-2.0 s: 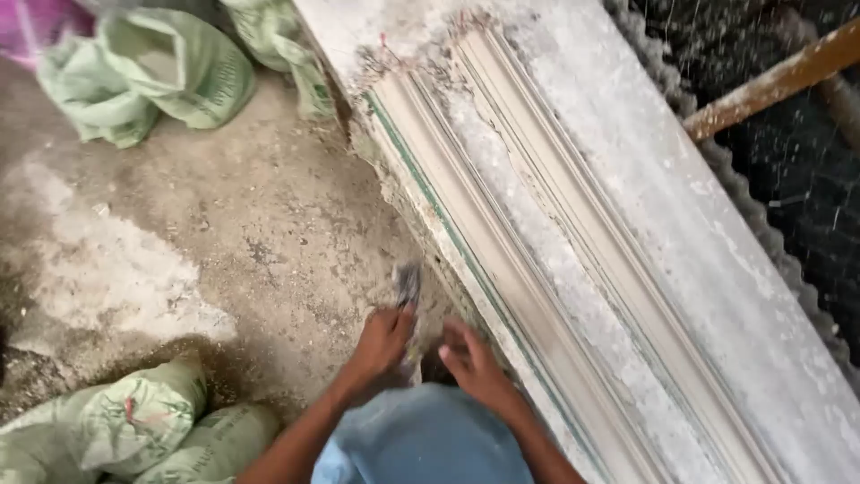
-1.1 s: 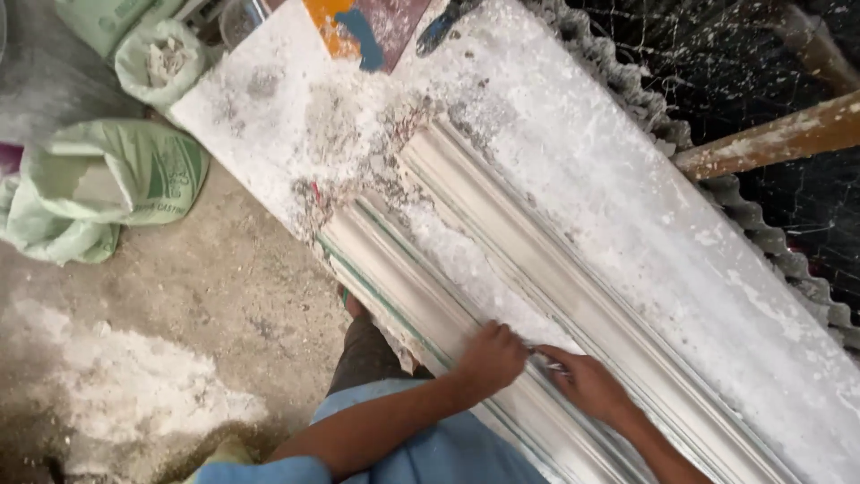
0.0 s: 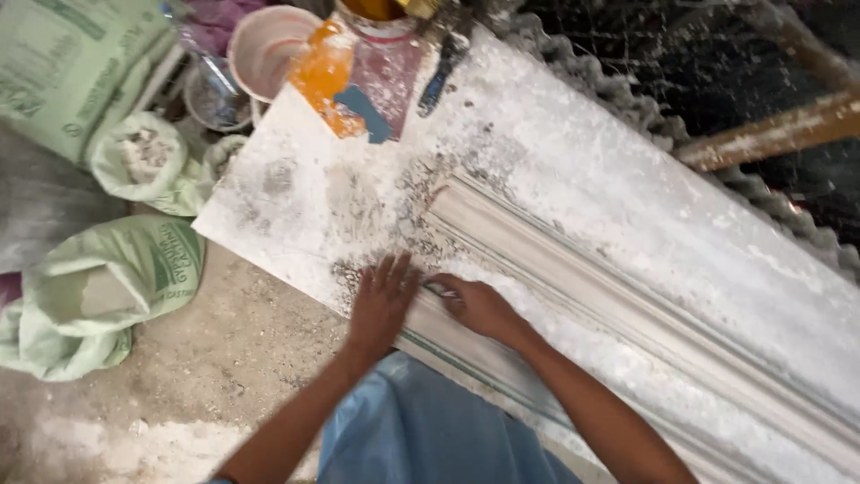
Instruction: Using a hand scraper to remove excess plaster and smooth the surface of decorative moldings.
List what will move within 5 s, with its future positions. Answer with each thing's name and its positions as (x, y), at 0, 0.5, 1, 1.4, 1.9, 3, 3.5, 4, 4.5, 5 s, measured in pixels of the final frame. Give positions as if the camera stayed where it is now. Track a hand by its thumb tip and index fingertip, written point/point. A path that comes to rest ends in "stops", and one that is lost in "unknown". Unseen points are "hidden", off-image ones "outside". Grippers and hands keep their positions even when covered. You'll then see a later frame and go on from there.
metal hand scraper: (435, 288) (499, 278) (519, 324) (685, 427) (581, 364) (691, 425) (755, 464) (783, 483) outside outside
left hand: (408, 293)/(418, 274) (479, 300)/(485, 277) (509, 312)/(520, 318) (671, 416)/(678, 417) (573, 365)/(574, 358) (684, 411)/(681, 410) (742, 452)/(731, 447) (771, 478)/(758, 474) outside outside
right hand: (442, 298)/(430, 277) (501, 376)/(527, 358) (630, 450)/outside (624, 450)/outside outside outside outside outside outside outside

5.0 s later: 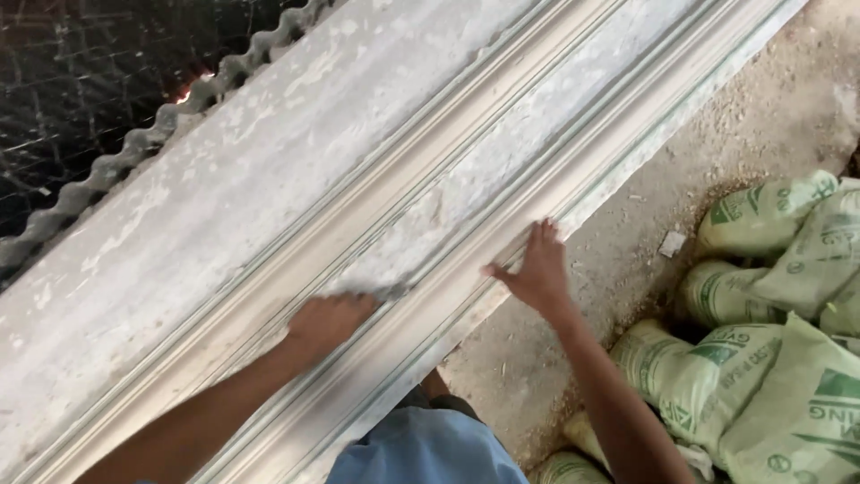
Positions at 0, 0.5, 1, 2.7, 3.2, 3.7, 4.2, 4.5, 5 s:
metal hand scraper: (380, 294) (501, 185) (656, 35) outside (635, 289) (534, 434) outside outside outside
left hand: (352, 314)/(360, 309) (494, 191)/(480, 201) (625, 47)/(646, 46) outside/(736, 6) (674, 295)/(640, 298) (563, 433)/(539, 440) outside outside outside
right hand: (478, 273)/(535, 221) (483, 265)/(532, 225) (615, 178)/(598, 169) outside (647, 151)/(636, 152) (530, 326)/(523, 325) (319, 359)/(311, 375) (193, 392)/(172, 398) (155, 418)/(120, 411)

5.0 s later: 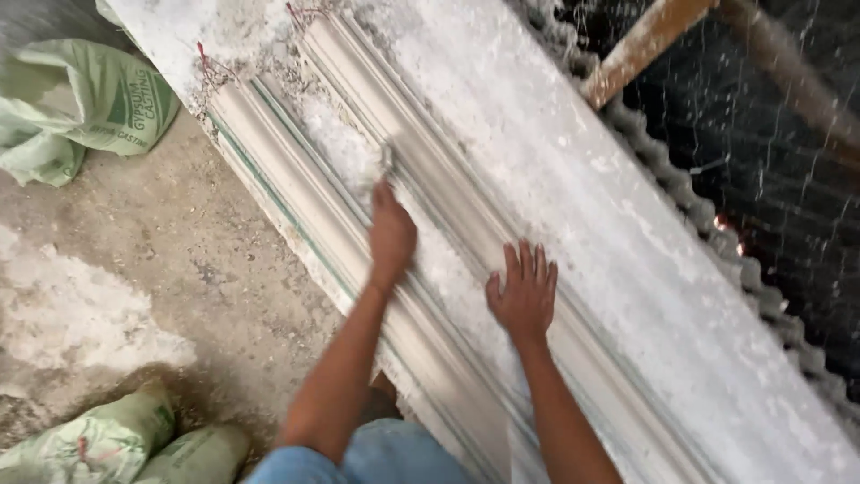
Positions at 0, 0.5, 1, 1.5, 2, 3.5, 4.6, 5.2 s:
metal hand scraper: (386, 171) (336, 104) (305, 59) (330, 140) (417, 245) outside outside outside
left hand: (400, 212)/(386, 186) (355, 145)/(345, 121) (316, 100)/(306, 80) (326, 174)/(322, 175) (379, 262)/(402, 253) outside outside outside
right hand: (497, 271)/(508, 243) (498, 268)/(508, 240) (496, 264)/(508, 238) (497, 265)/(509, 236) (503, 306)/(520, 285) outside outside outside

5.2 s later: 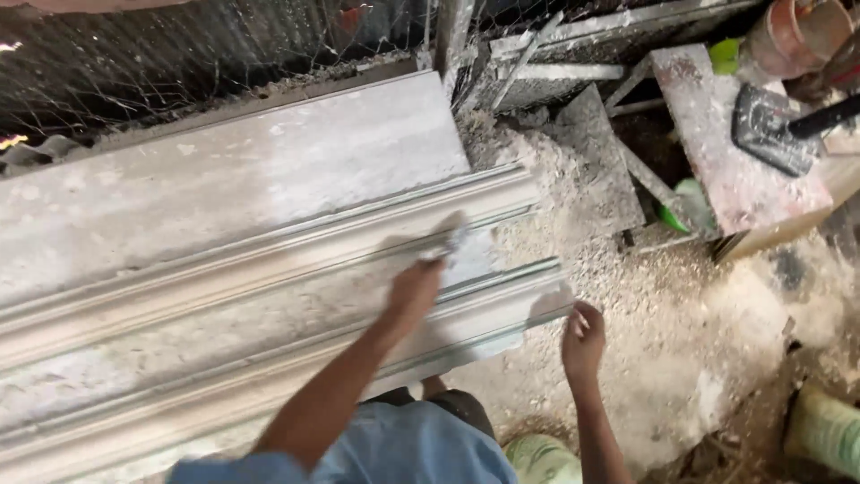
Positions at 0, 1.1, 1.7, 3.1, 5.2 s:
metal hand scraper: (442, 250) (439, 268) outside outside outside
left hand: (439, 283)/(441, 276) (431, 298)/(426, 281) outside outside outside
right hand: (575, 316)/(578, 305) (558, 267)/(561, 255) (341, 362)/(335, 348) outside outside

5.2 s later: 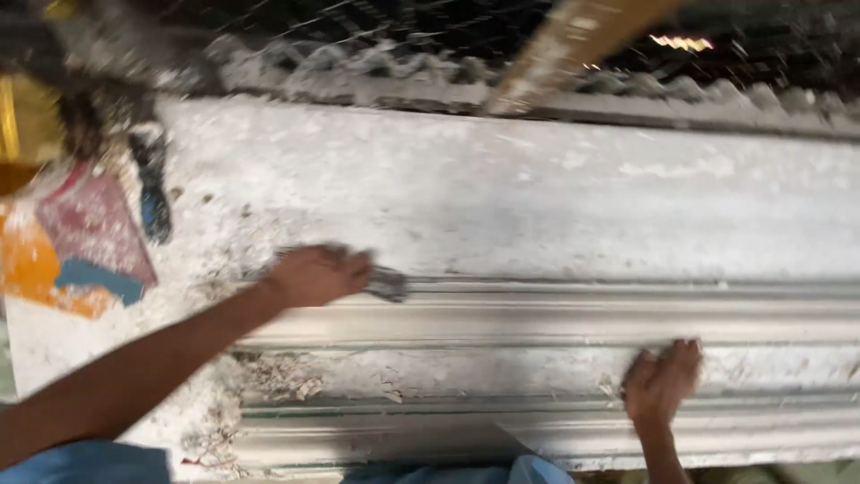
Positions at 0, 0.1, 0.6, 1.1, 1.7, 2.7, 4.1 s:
metal hand scraper: (372, 278) (367, 276) (623, 274) (702, 273) (816, 283) outside outside
left hand: (341, 277)/(366, 273) (344, 272)/(372, 270) (613, 277)/(610, 270) (689, 279)/(696, 265) (824, 295)/(804, 272) outside outside
right hand: (649, 356)/(679, 343) (643, 355)/(680, 342) (633, 347)/(680, 336) (643, 358)/(661, 337) outside outside outside

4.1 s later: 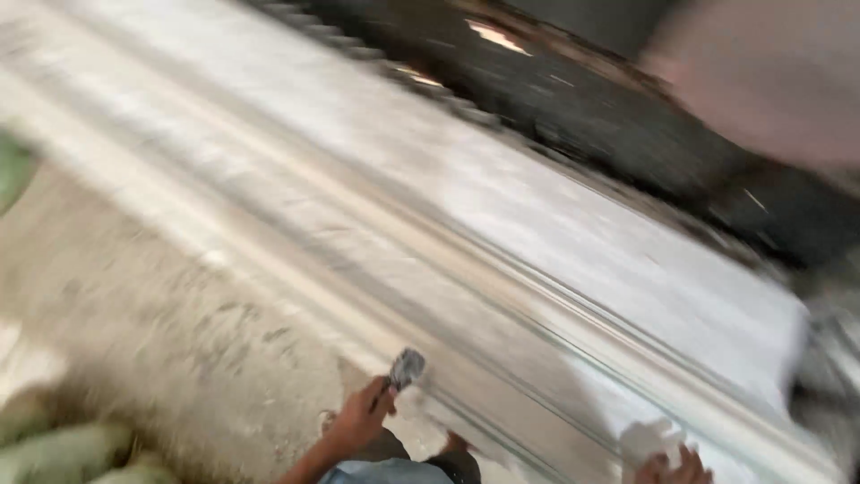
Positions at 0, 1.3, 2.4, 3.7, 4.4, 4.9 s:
metal hand scraper: (399, 374) outside (118, 40) outside (145, 41) (89, 17)
left hand: (395, 389)/(394, 398) outside (132, 63)/(136, 65) outside (124, 39)/(146, 48) (64, 9)/(80, 15)
right hand: (649, 451)/(664, 436) (36, 159)/(37, 143) (80, 11)/(102, 18) (35, 18)/(58, 13) (170, 119)/(196, 116) (172, 123)/(206, 125)

